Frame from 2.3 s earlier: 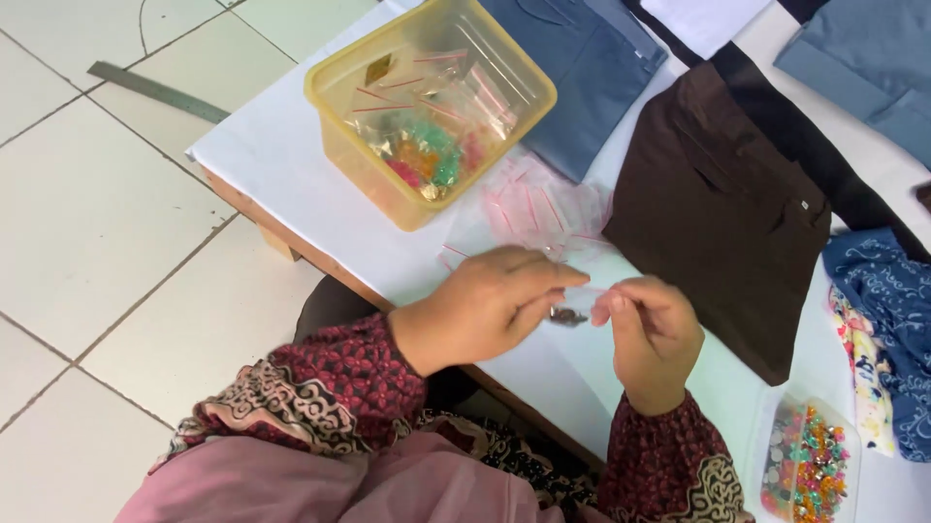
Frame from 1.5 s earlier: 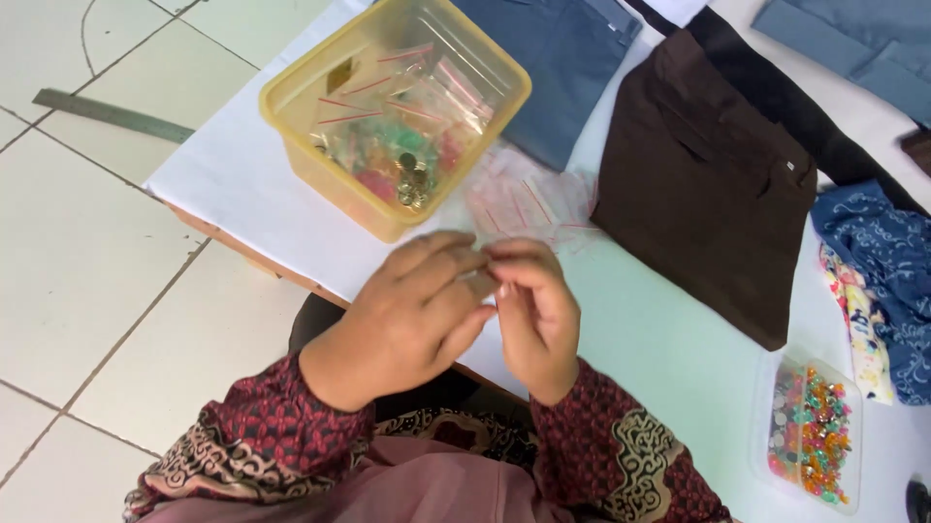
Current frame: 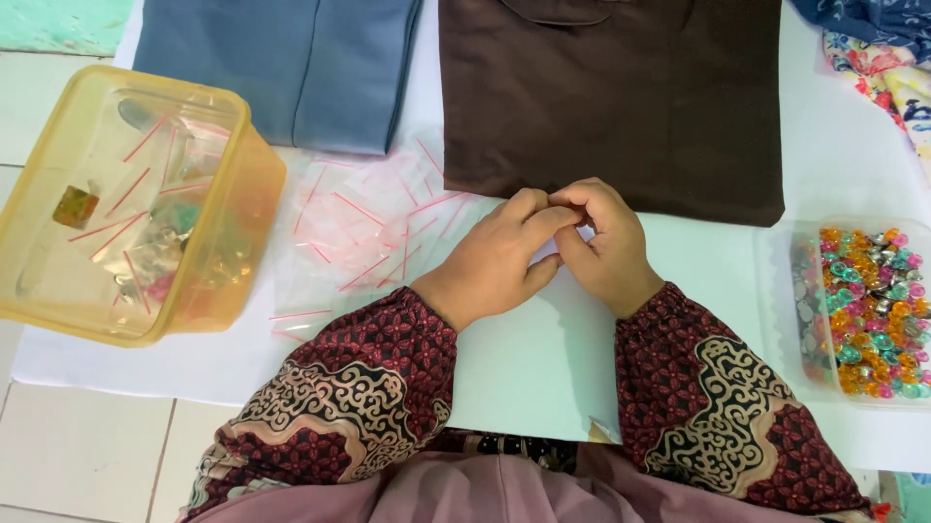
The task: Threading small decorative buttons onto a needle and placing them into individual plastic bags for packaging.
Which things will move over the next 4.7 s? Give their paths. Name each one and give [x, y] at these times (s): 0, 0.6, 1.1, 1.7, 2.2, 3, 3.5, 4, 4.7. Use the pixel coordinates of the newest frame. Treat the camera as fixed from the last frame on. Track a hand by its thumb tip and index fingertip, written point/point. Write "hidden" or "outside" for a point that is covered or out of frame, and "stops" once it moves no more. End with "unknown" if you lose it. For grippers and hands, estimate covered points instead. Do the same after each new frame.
left hand: [556, 254]/[574, 217] [556, 289]/[577, 248] [687, 413]/[712, 381] [801, 394]/[832, 371] [777, 386]/[818, 373] [774, 388]/[819, 376] [777, 385]/[834, 377] [780, 384]/[840, 375] [773, 387]/[830, 374]
right hand: [565, 222]/[552, 201] [570, 271]/[566, 239] outside/[880, 412] [900, 301]/[861, 308] [852, 334]/[839, 294] [854, 299]/[829, 285] [827, 271]/[822, 248] [900, 334]/[886, 342] [874, 384]/[820, 371]

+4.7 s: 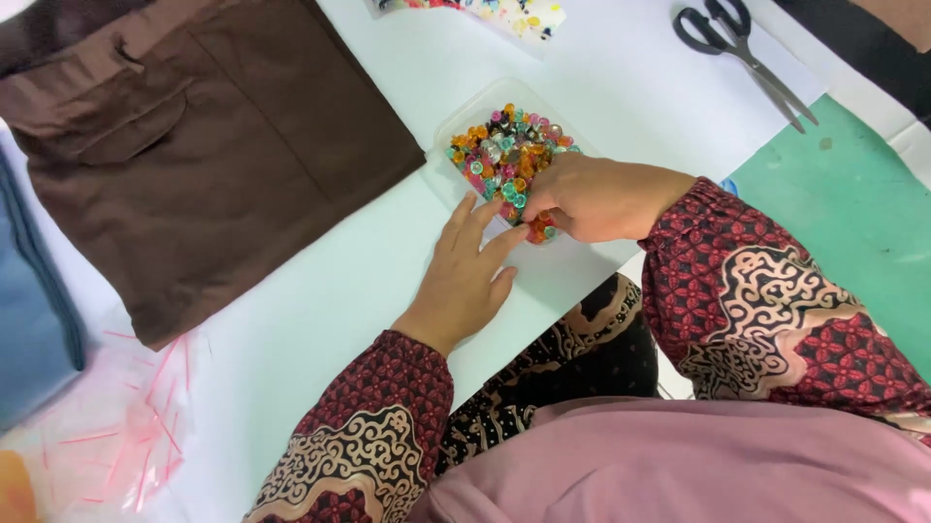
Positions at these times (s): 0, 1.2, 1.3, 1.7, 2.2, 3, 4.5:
right hand: [553, 209]/[529, 226] [526, 166]/[492, 168] [544, 171]/[511, 178] [457, 164]/[457, 155] [518, 153]/[504, 154] [514, 183]/[501, 176] [540, 130]/[515, 126]

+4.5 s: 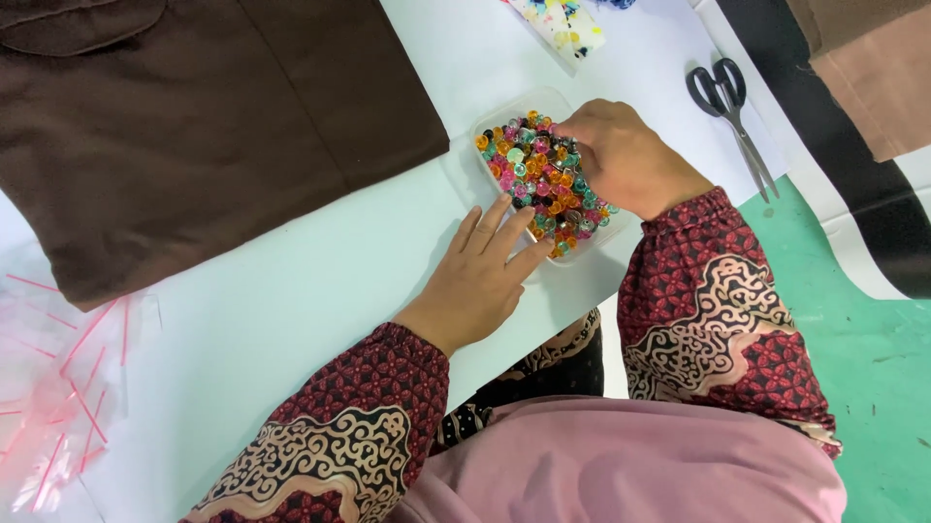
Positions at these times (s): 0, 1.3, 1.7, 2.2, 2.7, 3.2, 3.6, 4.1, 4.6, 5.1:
left hand: [515, 285]/[549, 246] [520, 278]/[548, 238] [518, 284]/[544, 242] [523, 289]/[546, 247] [522, 289]/[547, 251] [528, 279]/[539, 256] [524, 275]/[534, 268] [546, 221]/[558, 220] [548, 231]/[550, 234] [537, 231]/[541, 237]
right hand: [579, 144]/[552, 133] [540, 146]/[522, 149] [601, 165]/[571, 154] [586, 196]/[564, 181] [599, 188]/[588, 184] [563, 259]/[551, 256] [546, 278]/[541, 271] [572, 208]/[565, 185] [576, 197]/[570, 192] [584, 205]/[577, 211]

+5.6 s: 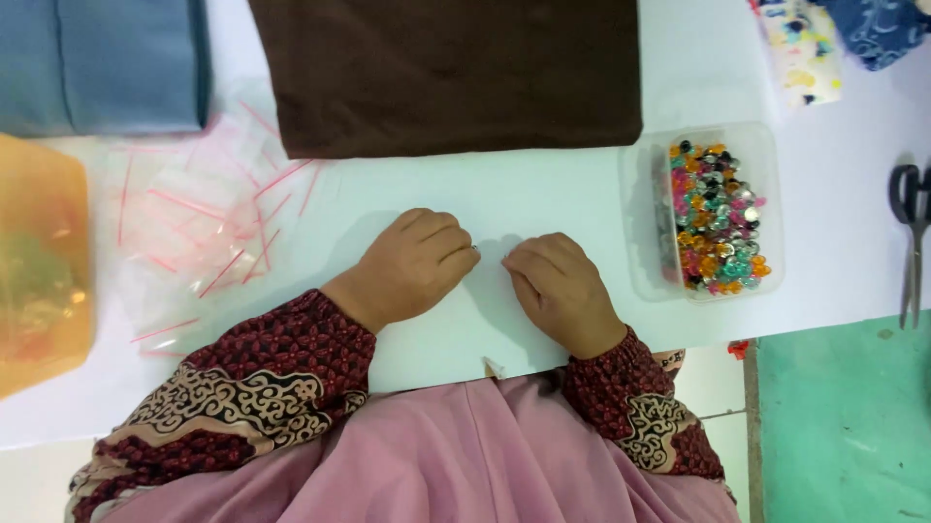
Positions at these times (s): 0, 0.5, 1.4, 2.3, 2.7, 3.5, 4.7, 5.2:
dark-rimmed round button: hidden hidden hidden hidden hidden [517, 240] [481, 240] [479, 232]
left hand: [473, 250]/[463, 259] [453, 268]/[445, 270] [568, 332]/[578, 321] [697, 264]/[698, 246] [686, 241]/[681, 235] [467, 227]/[467, 227] [454, 237]/[460, 233] [617, 308]/[632, 288]
right hand: [512, 258]/[505, 262] [474, 257]/[470, 260] [658, 311]/[658, 306] [724, 226]/[719, 212] [751, 233]/[744, 221] [533, 236]/[523, 237] [493, 237]/[486, 239] [661, 293]/[658, 297]

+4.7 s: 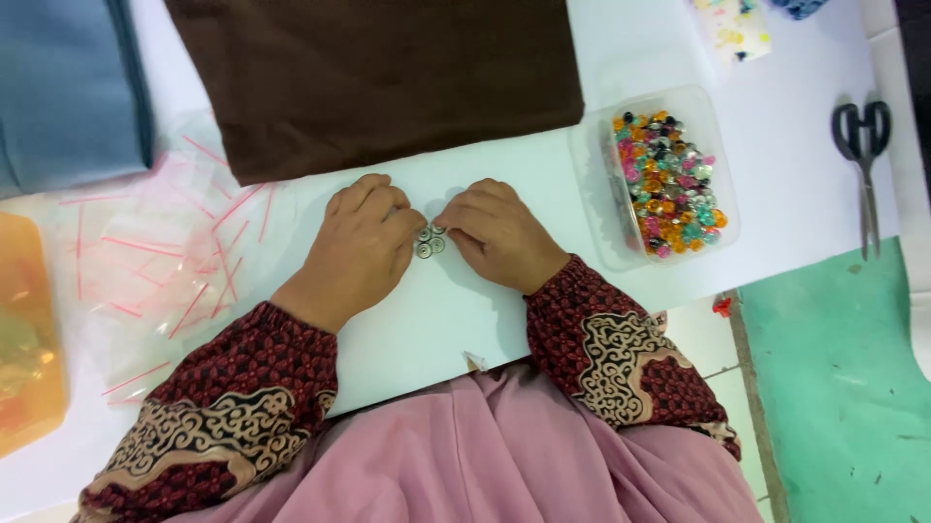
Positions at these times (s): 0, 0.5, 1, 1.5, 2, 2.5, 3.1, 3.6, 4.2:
dark-rimmed round button: hidden hidden hidden hidden [549, 233] [408, 211] [408, 220] [408, 226] [413, 236]
left hand: [409, 229]/[415, 225] [576, 276]/[588, 253] [634, 228]/[644, 199] [637, 232]/[648, 209] [535, 255]/[539, 229] [396, 208]/[396, 214] [403, 229]/[400, 230] [403, 232]/[400, 214] [406, 241]/[401, 234]
right hand: [445, 224]/[438, 226] [615, 254]/[611, 257] [670, 194]/[674, 171] [672, 190]/[670, 179] [562, 233]/[556, 235] [420, 200]/[407, 195] [444, 208]/[429, 196] [453, 212]/[449, 209] [466, 222]/[447, 214]

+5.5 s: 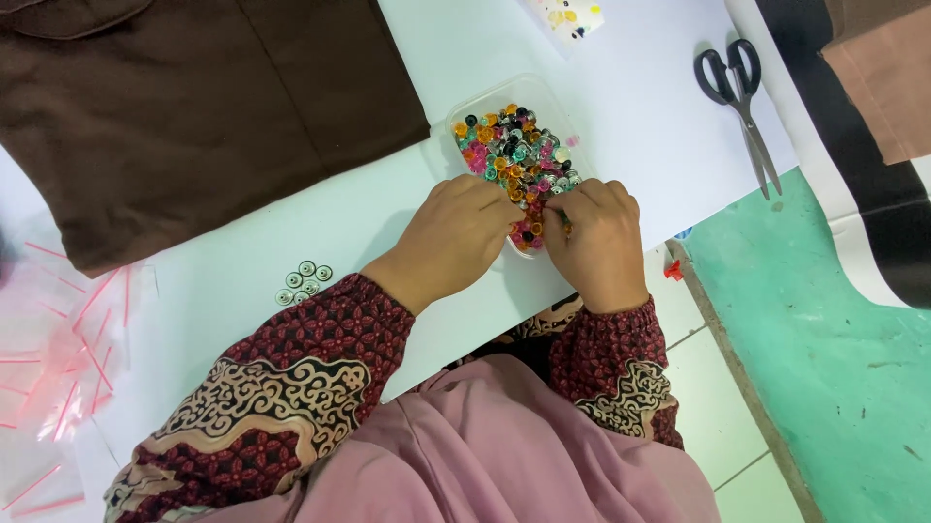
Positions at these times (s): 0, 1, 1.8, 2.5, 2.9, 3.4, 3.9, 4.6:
dark-rimmed round button: hidden [486, 222] [481, 261] hidden hidden hidden [259, 295] [262, 298]
left hand: [508, 222]/[513, 219] [487, 228]/[496, 217] [482, 267]/[492, 255] [476, 282]/[489, 271] [273, 279]/[271, 274] [254, 279]/[251, 288] [247, 293]/[253, 294] [247, 296]/[261, 286]
right hand: [550, 211]/[551, 209] [518, 216]/[512, 204] [526, 211]/[515, 201] [508, 207]/[495, 208] [306, 258]/[289, 261] [307, 257]/[290, 254] [310, 248]/[295, 257] [314, 274]/[293, 261]

